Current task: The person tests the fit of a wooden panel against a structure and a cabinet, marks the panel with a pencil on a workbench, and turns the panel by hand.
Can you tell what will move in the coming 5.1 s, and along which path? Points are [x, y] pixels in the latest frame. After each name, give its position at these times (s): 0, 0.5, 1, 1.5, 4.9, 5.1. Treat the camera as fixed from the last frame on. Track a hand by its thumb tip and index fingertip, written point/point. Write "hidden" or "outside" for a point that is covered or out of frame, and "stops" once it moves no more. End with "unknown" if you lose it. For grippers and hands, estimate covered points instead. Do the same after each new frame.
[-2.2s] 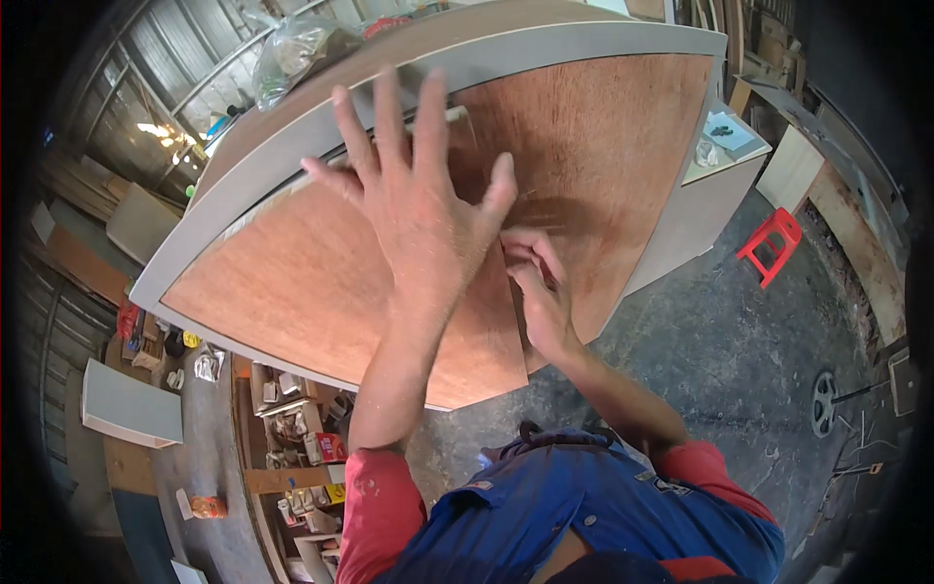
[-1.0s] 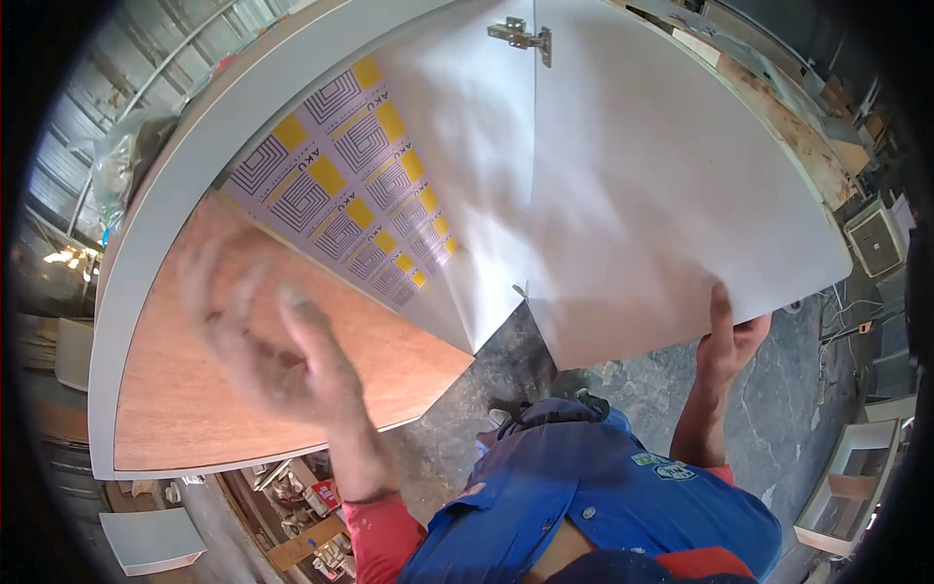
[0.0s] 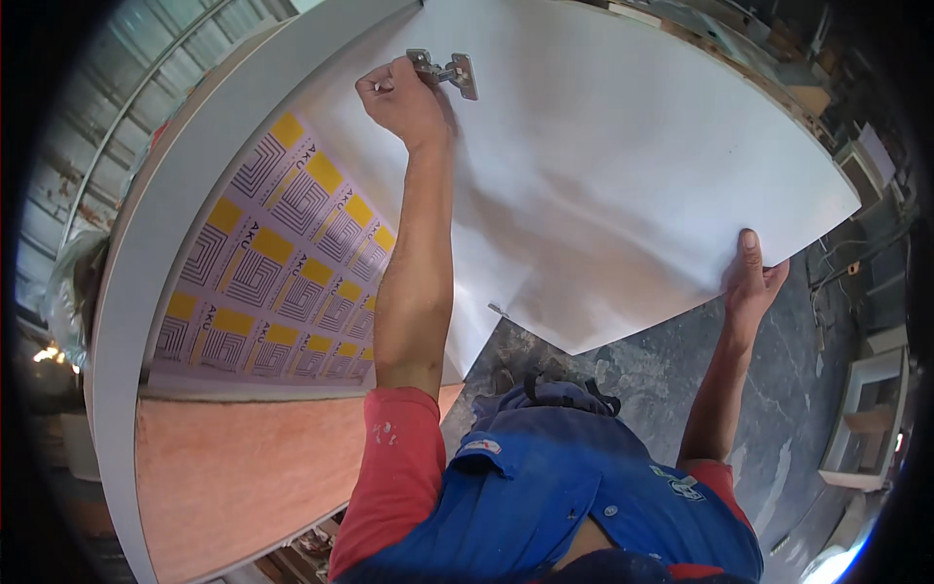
white-backed plywood door panel with hinges: [635, 175] [625, 169] [635, 167] [628, 156] [873, 357] [903, 360]
left hand: [409, 58]/[395, 67] [409, 59]/[394, 70] [400, 54]/[391, 68] [393, 56]/[387, 75] [707, 374]/[704, 365] [796, 356]/[792, 352]
right hand: [748, 226]/[755, 208] [756, 247]/[771, 228] [756, 275]/[763, 256] [757, 266]/[763, 247] unknown

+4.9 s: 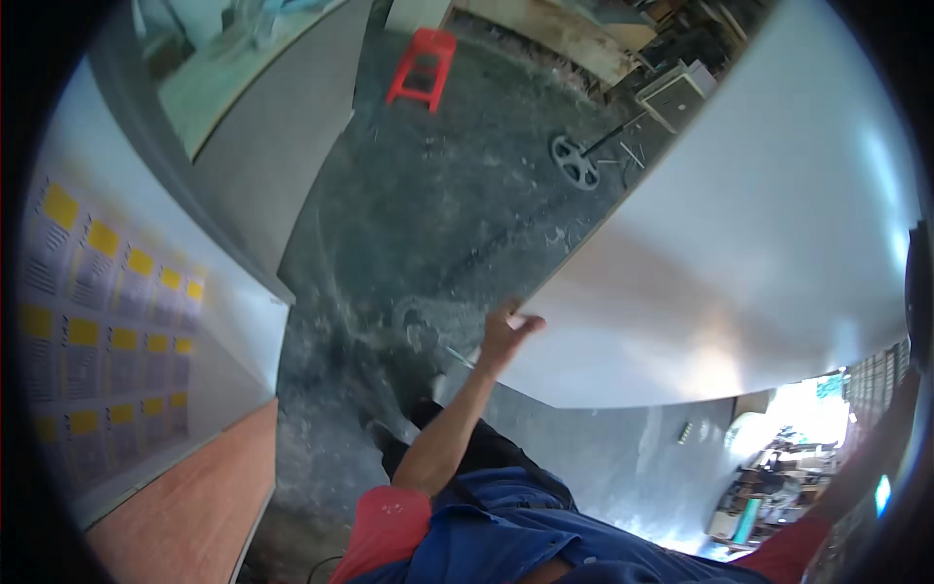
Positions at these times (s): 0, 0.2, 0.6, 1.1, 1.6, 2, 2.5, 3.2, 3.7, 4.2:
white-backed plywood door panel with hinges: [766, 255] [807, 255] [806, 276] [680, 102] [657, 61] [651, 30] [648, 26] [652, 35] [648, 36] [641, 32]
left hand: [544, 316]/[536, 305] [671, 273]/[657, 267] [825, 160]/[803, 162] outside [542, 37]/[550, 51] [559, 17]/[564, 27] [581, 17]/[584, 26] [595, 30]/[594, 36] [596, 33]/[598, 39] [609, 42]/[603, 29]

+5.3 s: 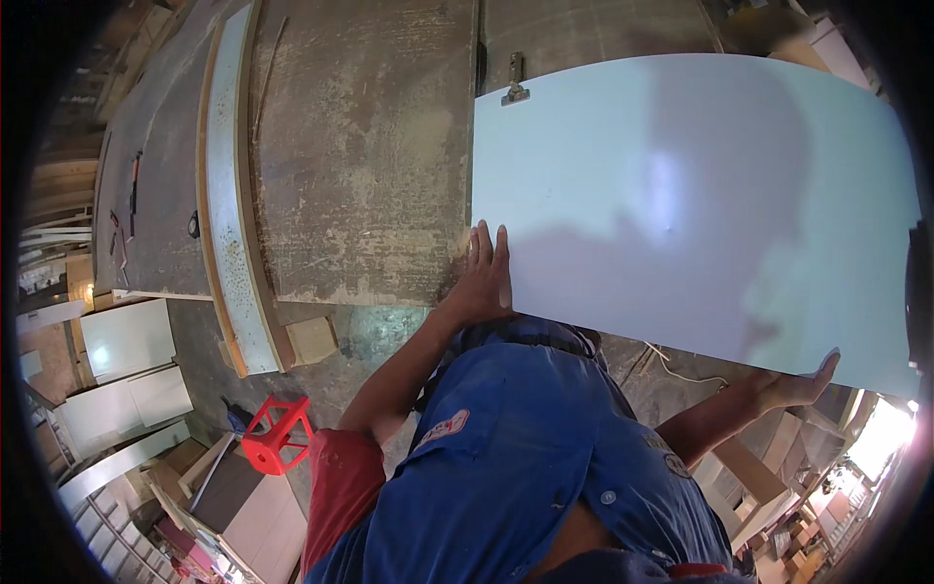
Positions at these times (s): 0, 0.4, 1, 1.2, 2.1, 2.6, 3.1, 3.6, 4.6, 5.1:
white-backed plywood door panel with hinges: [693, 204] [693, 203] [708, 204] [705, 201] [712, 197] [699, 203] [706, 200] [699, 189] [709, 193] [713, 199]
left hand: [520, 309]/[498, 223] [547, 251]/[501, 187] [546, 245]/[500, 180] unknown
right hand: [830, 353]/[833, 334] [833, 359]/[834, 337] [893, 386]/[899, 357] unknown

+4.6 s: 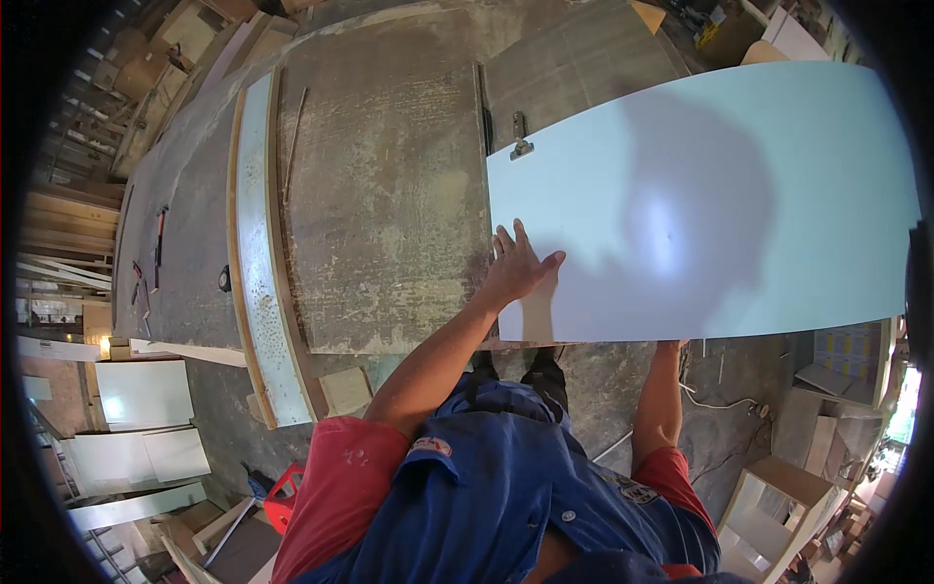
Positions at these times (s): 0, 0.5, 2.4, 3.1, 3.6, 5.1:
left hand: [564, 253]/[509, 220] [567, 252]/[515, 219] [528, 336]/[514, 269] [537, 335]/[526, 260] [537, 322]/[521, 253] [540, 330]/[523, 258]
right hand: [696, 290]/[687, 284] [838, 357]/[834, 335] [876, 265]/[870, 256] [875, 266]/[871, 257] [876, 251]/[870, 243] [883, 261]/[878, 252]

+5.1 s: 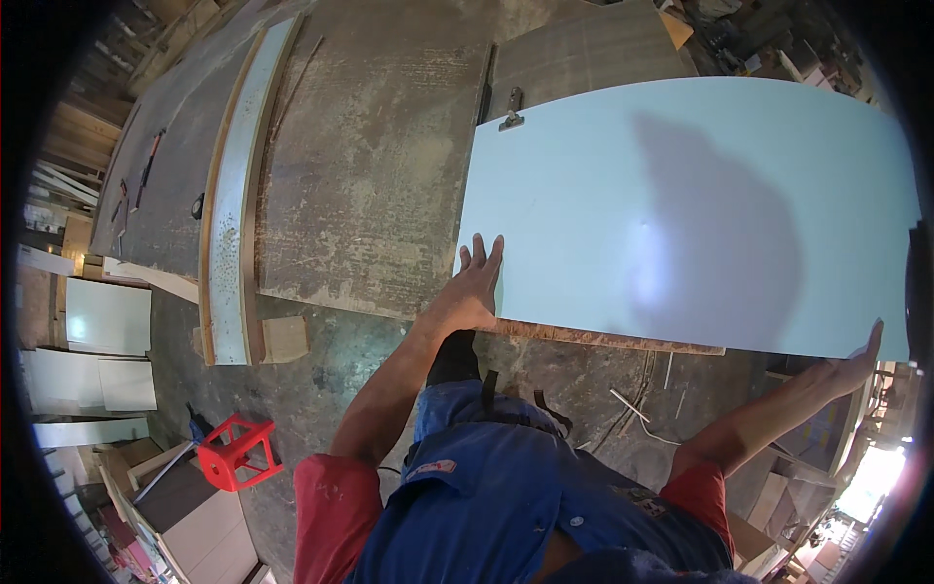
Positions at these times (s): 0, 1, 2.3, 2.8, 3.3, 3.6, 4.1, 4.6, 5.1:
white-backed plywood door panel with hinges: [686, 212] [689, 202] [671, 194] [682, 186] [690, 173] [693, 162] [694, 156] [688, 148] [678, 120]
left hand: [495, 315]/[493, 236] [489, 304]/[496, 224] [498, 298]/[508, 249] [496, 287]/[508, 238] unknown
right hand: [878, 320]/[873, 312] [875, 308]/[872, 299] [880, 297]/[877, 293] [877, 282]/[872, 280] [874, 266]/[871, 266] [875, 254]/[872, 251] [874, 246]/[872, 244] [873, 234]/[870, 233] [869, 200]/[867, 201]

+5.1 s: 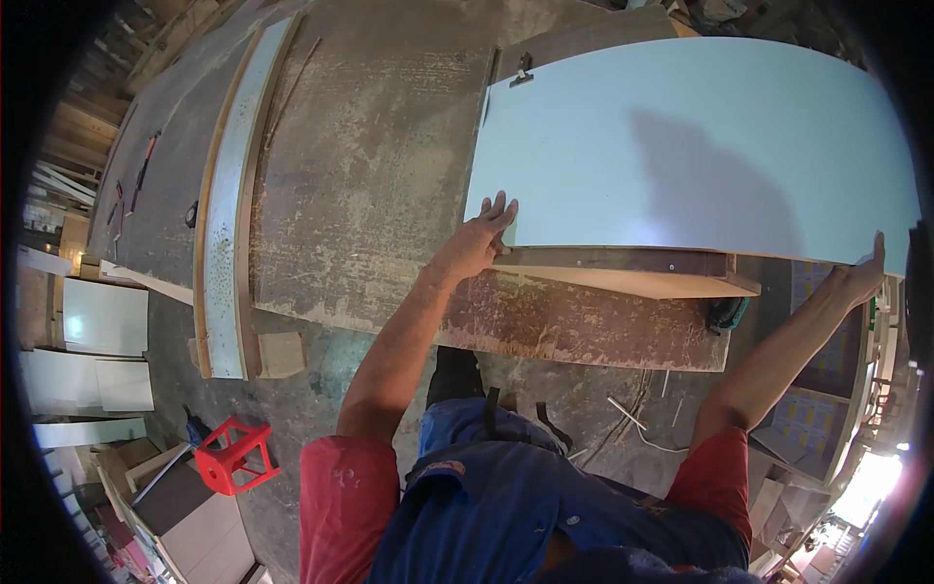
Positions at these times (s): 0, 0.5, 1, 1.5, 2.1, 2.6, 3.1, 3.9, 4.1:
white-backed plywood door panel with hinges: [693, 143] [686, 152] [681, 142] [680, 137] [673, 130] [669, 129] [675, 123] stops
left hand: [492, 241]/[517, 198] [525, 251]/[534, 207] [527, 241]/[533, 200] [523, 238]/[534, 194] [560, 208]/[557, 176] [582, 181]/[581, 157] [583, 174]/[582, 152] [582, 169]/[579, 147] [582, 166]/[579, 145]
right hand: [879, 232]/[876, 231] [881, 243]/[876, 237] [881, 229]/[877, 231] [880, 221]/[875, 223] [876, 209]/[871, 211] [878, 207]/[871, 213] [876, 198]/[871, 201] stops

